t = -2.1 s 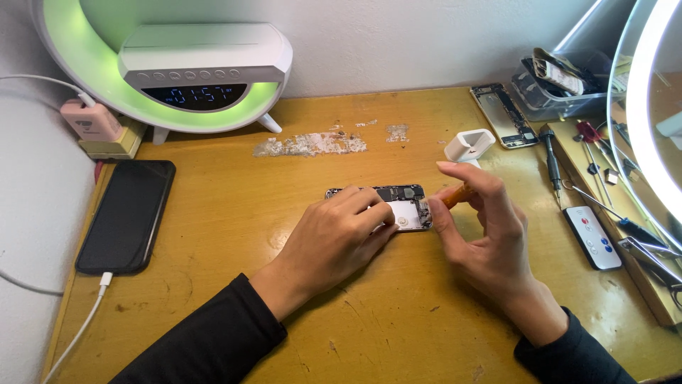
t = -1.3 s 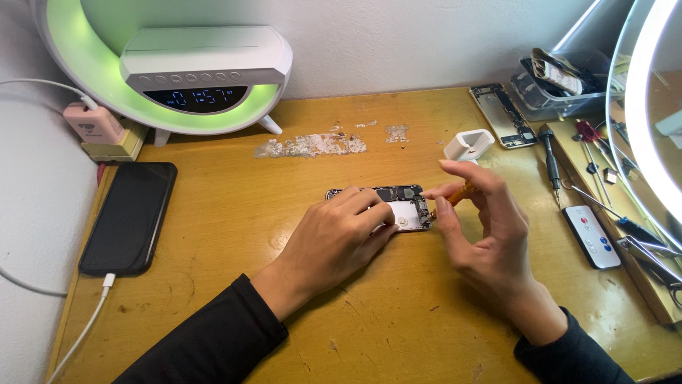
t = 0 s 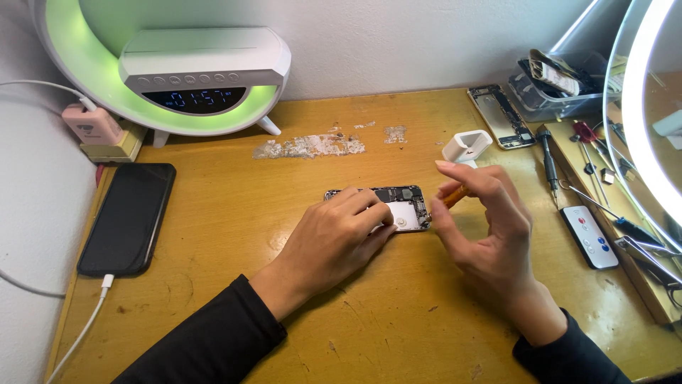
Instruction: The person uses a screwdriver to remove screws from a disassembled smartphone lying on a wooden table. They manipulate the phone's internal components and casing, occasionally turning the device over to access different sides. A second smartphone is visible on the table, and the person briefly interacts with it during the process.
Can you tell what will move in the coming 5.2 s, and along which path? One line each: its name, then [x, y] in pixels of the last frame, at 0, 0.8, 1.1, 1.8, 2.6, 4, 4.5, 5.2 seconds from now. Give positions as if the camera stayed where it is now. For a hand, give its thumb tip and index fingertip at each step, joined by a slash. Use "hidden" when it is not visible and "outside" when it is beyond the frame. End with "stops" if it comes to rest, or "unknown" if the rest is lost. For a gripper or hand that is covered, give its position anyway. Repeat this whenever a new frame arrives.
orange precision screwdriver: [456, 195] [456, 195] [458, 201] [461, 200] [461, 199] [470, 196] [467, 197] [452, 202]
right hand: [434, 200]/[442, 165] [428, 198]/[445, 164] [434, 201]/[429, 169] [429, 203]/[454, 159] [429, 201]/[452, 168] [444, 188]/[472, 174] [440, 190]/[469, 174] [423, 201]/[458, 184]

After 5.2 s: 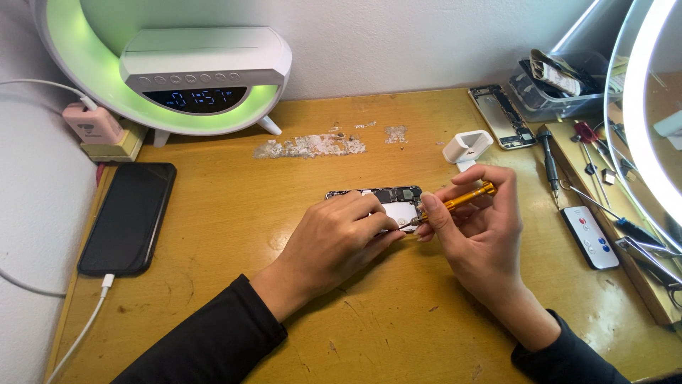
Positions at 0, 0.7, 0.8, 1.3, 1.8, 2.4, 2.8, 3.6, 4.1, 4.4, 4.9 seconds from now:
opened smartphone chassis with circuit board: [387, 208] [387, 213] [387, 213] [387, 213] [387, 213] [376, 211] [368, 204] [360, 193] [371, 198] stops
orange precision screwdriver: [454, 203] [486, 180] [484, 179] [484, 180] [494, 177] [547, 129] [506, 139] [428, 172] [448, 163] [447, 148] [430, 164]
small white plastic phone stand: [467, 147] [467, 147] [467, 147] [467, 147] [467, 147] [467, 147] [473, 152] [371, 214] [372, 174] stops
left hand: [401, 232]/[377, 230] [408, 157]/[397, 156] [418, 156]/[408, 156] [426, 169]/[416, 167] [425, 151]/[420, 143] [371, 245]/[343, 187] [354, 224]/[323, 218] [338, 200]/[331, 203] stops
right hand: [425, 202]/[460, 185] [464, 169]/[497, 155] [462, 169]/[491, 155] [459, 171]/[491, 157] [472, 165]/[506, 138] [528, 120]/[510, 121] [474, 161]/[480, 152] [395, 215]/[395, 178] [418, 179]/[417, 176] [446, 119]/[425, 139] [409, 159]/[405, 143]

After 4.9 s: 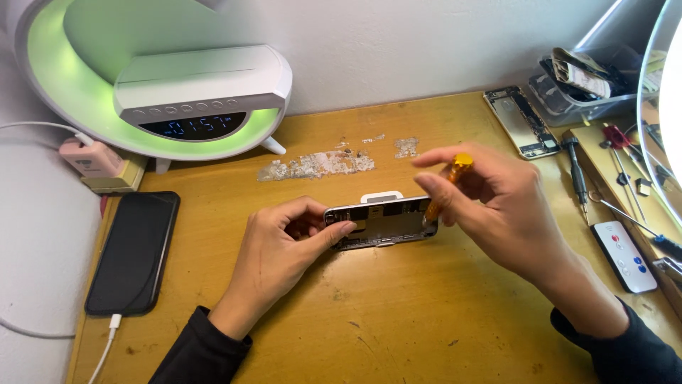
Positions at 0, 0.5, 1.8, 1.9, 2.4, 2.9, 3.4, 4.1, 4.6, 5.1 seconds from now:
orange precision screwdriver: [443, 192] [437, 201] [440, 203] [440, 203] [433, 211] [425, 205] [434, 191] [441, 193] [435, 209] [437, 204]
left hand: [351, 227]/[333, 232] [352, 227]/[324, 242] [350, 225]/[323, 245] [350, 224]/[323, 244] [350, 226]/[328, 242] [349, 225]/[322, 243] [350, 225]/[330, 240] [351, 225]/[328, 242] [352, 225]/[327, 244] [352, 225]/[322, 246]
right hand: [421, 187]/[416, 168] [426, 180]/[421, 158] [436, 179]/[422, 156] [433, 179]/[423, 159] [415, 178]/[403, 166] [393, 178]/[418, 201] [404, 192]/[402, 188] [431, 198]/[398, 172] [410, 187]/[400, 180] [433, 191]/[401, 166]

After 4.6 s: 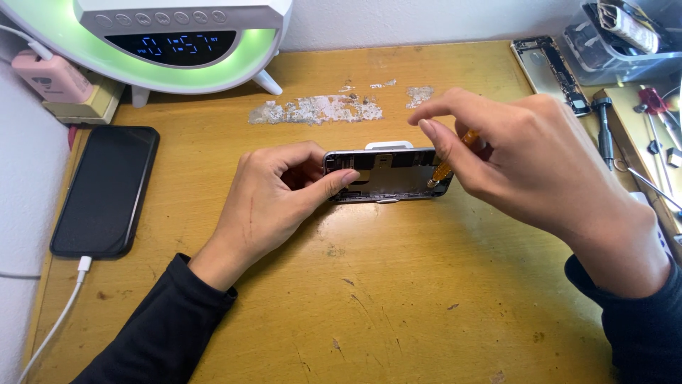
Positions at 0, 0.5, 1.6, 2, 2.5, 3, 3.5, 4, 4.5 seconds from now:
orange precision screwdriver: [454, 157] [457, 152] [469, 150] [454, 156] [456, 159] [460, 154] stops
left hand: [355, 173]/[326, 193] [355, 173]/[320, 194] [385, 206]/[366, 178] [380, 191]/[369, 199] [365, 176]/[355, 181] [365, 175]/[365, 174] stops
right hand: [428, 130]/[416, 121] [454, 136]/[418, 105] [436, 133]/[447, 111] [429, 131]/[441, 111] [431, 144]/[425, 120] [439, 139]/[433, 114] stops

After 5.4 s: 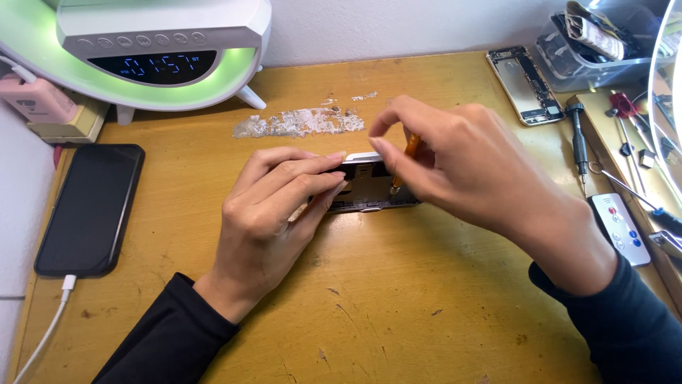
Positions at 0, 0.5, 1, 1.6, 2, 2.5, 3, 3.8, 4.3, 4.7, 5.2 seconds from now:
left hand: [338, 181]/[338, 181] [339, 182]/[339, 181] [339, 182]/[340, 182] [340, 181]/[341, 181] [340, 182]/[341, 181] [340, 182]/[341, 181] [340, 183]/[340, 180] [351, 192]/[346, 184] [355, 198]/[341, 201] [363, 209]/[348, 203] [352, 201]/[344, 203]
right hand: [378, 148]/[379, 142] [401, 133]/[380, 130] [403, 134]/[383, 127] [394, 130]/[380, 132] [399, 155]/[382, 129] [383, 154]/[379, 138] [393, 165]/[378, 144] [384, 164]/[386, 138] [394, 151]/[389, 131] [379, 150]/[382, 131] [395, 141]/[392, 123]

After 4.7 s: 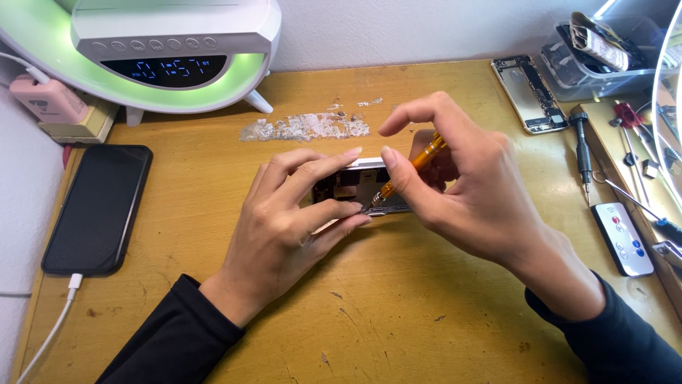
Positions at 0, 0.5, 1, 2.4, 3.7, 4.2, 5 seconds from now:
left hand: [367, 214]/[353, 208] [357, 206]/[348, 207] [355, 199]/[344, 203] [350, 195]/[342, 203] [350, 194]/[342, 200] [352, 196]/[343, 200] [364, 214]/[352, 209]
right hand: [385, 156]/[388, 138] [400, 147]/[398, 130] [401, 155]/[393, 141] [391, 171]/[364, 137] [377, 170]/[386, 161] [391, 170]/[377, 149] [381, 156]/[387, 136]

